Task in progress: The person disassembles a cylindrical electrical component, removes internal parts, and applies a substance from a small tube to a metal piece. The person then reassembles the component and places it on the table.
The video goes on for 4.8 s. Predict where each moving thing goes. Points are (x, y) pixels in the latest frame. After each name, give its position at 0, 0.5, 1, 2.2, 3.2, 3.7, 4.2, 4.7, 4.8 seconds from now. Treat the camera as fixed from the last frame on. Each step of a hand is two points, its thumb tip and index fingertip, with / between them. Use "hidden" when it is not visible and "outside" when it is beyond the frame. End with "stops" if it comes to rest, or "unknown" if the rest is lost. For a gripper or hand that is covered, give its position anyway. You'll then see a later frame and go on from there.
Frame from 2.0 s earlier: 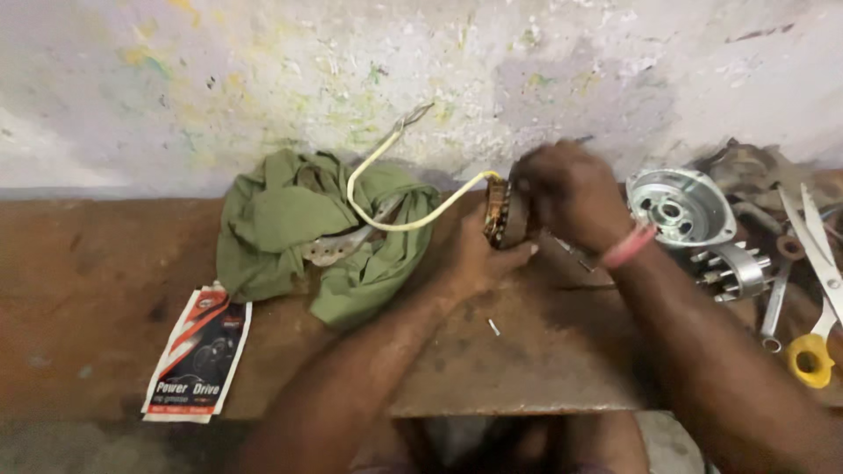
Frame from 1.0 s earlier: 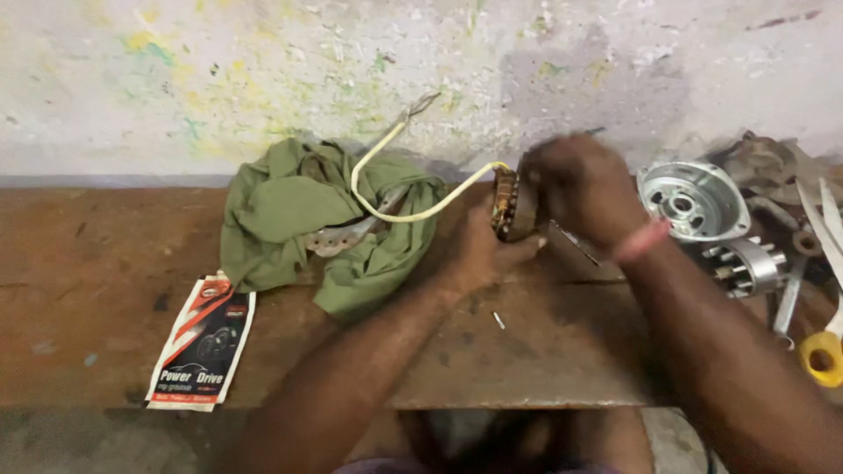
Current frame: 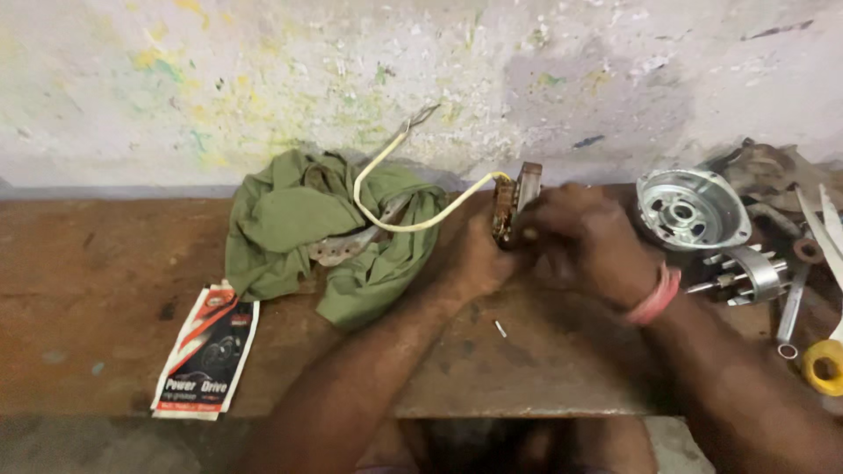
small brown piece of sandpaper: (519, 229) (524, 168) (520, 171) hidden (526, 173) (529, 175) (528, 171) (526, 168) (520, 171)
left hand: (531, 250)/(533, 207) (540, 248)/(519, 205) (535, 250)/(516, 206) (531, 253)/(510, 215) (536, 254)/(520, 211) (541, 254)/(523, 202) stops
right hand: (541, 220)/(523, 214) (534, 193)/(528, 190) (536, 197)/(522, 192) (526, 208)/(521, 204) (535, 204)/(528, 201) (539, 197)/(533, 194) (535, 211)/(526, 203) (530, 196)/(524, 194) (528, 195)/(522, 191)

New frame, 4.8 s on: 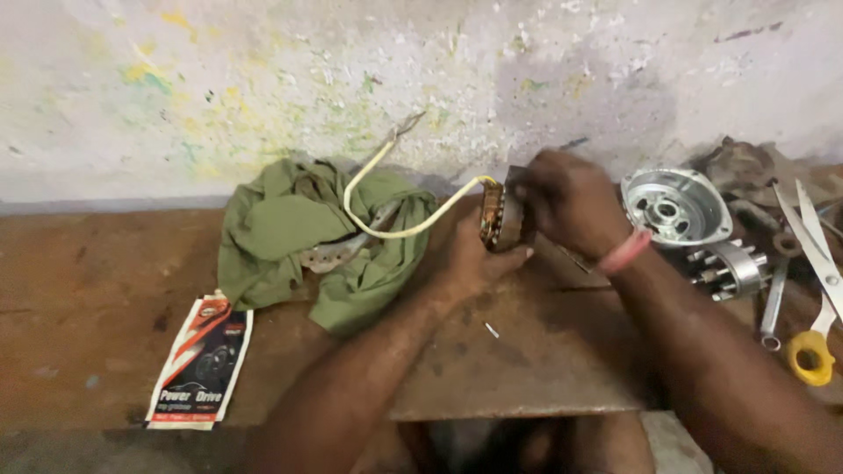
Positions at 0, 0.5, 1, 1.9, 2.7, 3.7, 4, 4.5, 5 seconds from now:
copper-wound motor stator with cream cable: (502, 213) (516, 227) (526, 220) (512, 227) (515, 221) (505, 215) (500, 208) (503, 214) (507, 215)
small brown piece of sandpaper: (515, 175) (573, 170) (558, 176) (529, 202) (523, 199) (511, 173) stops
left hand: (537, 247)/(516, 201) (510, 198)/(515, 210) (541, 247)/(538, 223) (517, 288)/(496, 264) (521, 256)/(469, 176) (524, 253)/(503, 201) (521, 249)/(505, 200) (521, 251)/(505, 203) (526, 257)/(505, 197)
right hand: (523, 198)/(517, 194) (585, 168)/(574, 166) (565, 178)/(554, 178) (535, 213)/(536, 203) (530, 209)/(529, 199) (523, 178)/(516, 173) (511, 221)/(499, 213) (521, 195)/(516, 190) (527, 185)/(522, 181)

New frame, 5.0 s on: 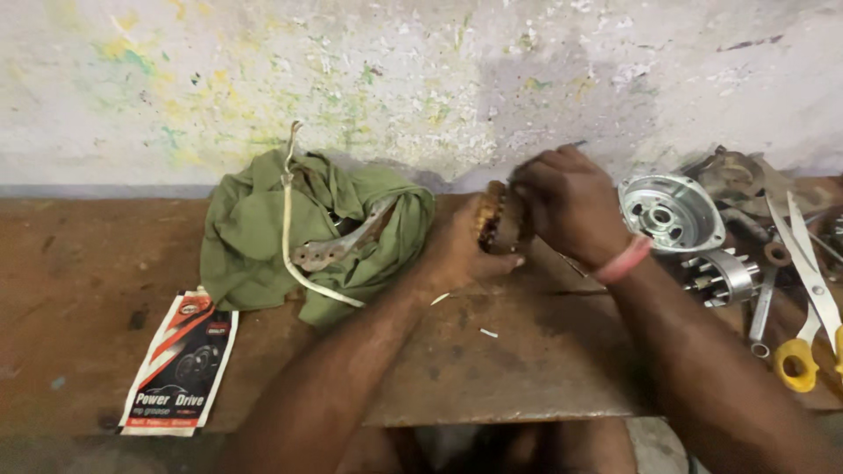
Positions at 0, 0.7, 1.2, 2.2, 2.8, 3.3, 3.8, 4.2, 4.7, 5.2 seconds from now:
small brown piece of sandpaper: (516, 179) (518, 181) (510, 211) hidden hidden hidden hidden (513, 190) stops
left hand: (521, 261)/(501, 199) (521, 261)/(508, 211) (518, 270)/(507, 209) (512, 266)/(502, 213) (512, 267)/(501, 216) (512, 263)/(504, 208) (511, 266)/(500, 217) stops
right hand: (526, 189)/(522, 185) (528, 192)/(524, 186) (525, 209)/(517, 202) (514, 208)/(514, 196) (513, 209)/(515, 204) (513, 209)/(519, 204) (513, 212)/(517, 207) (518, 208)/(521, 202) (513, 212)/(518, 211) (517, 204)/(522, 203)

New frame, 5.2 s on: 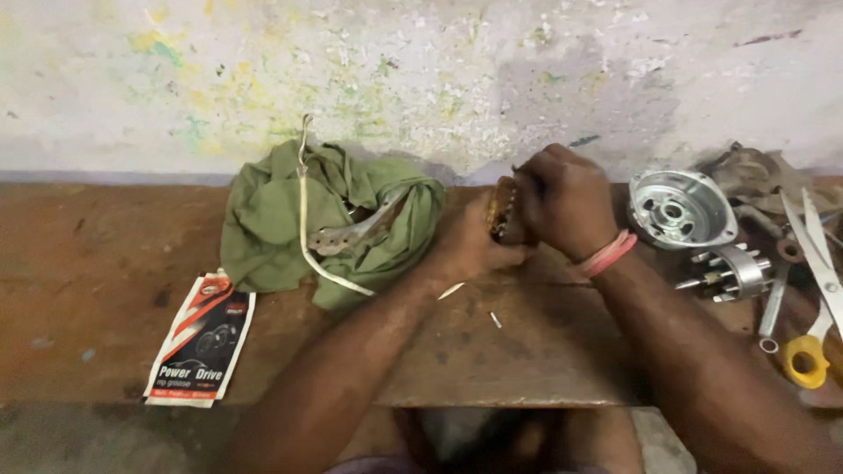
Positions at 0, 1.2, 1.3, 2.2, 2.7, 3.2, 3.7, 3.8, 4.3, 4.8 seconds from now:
small brown piece of sandpaper: (520, 174) hidden hidden (571, 156) (529, 162) (544, 156) (548, 171) (550, 172) (541, 173) (539, 170)
left hand: (528, 256)/(514, 203) (525, 251)/(521, 196) (526, 255)/(519, 206) (536, 254)/(526, 195) (537, 255)/(524, 186) (525, 251)/(523, 195) (547, 219)/(510, 160) (537, 214)/(516, 166) (534, 199)/(520, 160) (528, 195)/(522, 157)
right hand: (528, 189)/(533, 188) (523, 195)/(528, 191) (519, 196)/(527, 194) (581, 160)/(574, 154) (533, 166)/(535, 165) (551, 158)/(549, 154) (555, 177)/(558, 177) (560, 178)/(561, 179) (554, 175)/(556, 172) (543, 171)/(551, 170)

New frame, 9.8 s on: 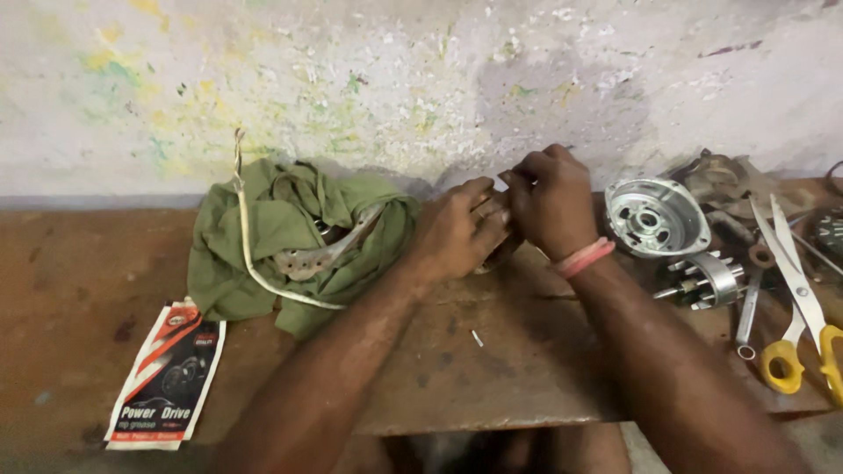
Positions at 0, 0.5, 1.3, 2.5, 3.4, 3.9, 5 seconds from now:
copper-wound motor stator with cream cable: (494, 226) (495, 224) (518, 232) (497, 226) stops
small brown piece of sandpaper: (508, 178) (514, 191) (574, 144) (551, 158) (541, 175) (519, 191) (518, 185)
left hand: (503, 218)/(489, 180) (504, 217)/(488, 180) (518, 247)/(511, 192) (503, 219)/(489, 177) (524, 217)/(516, 212) (518, 225)/(490, 184) (501, 212)/(489, 178)
right hand: (514, 184)/(525, 187) (512, 184)/(521, 185) (602, 158)/(589, 142) (573, 175)/(566, 157) (549, 191)/(553, 140) (533, 196)/(528, 183) (521, 193)/(514, 180)

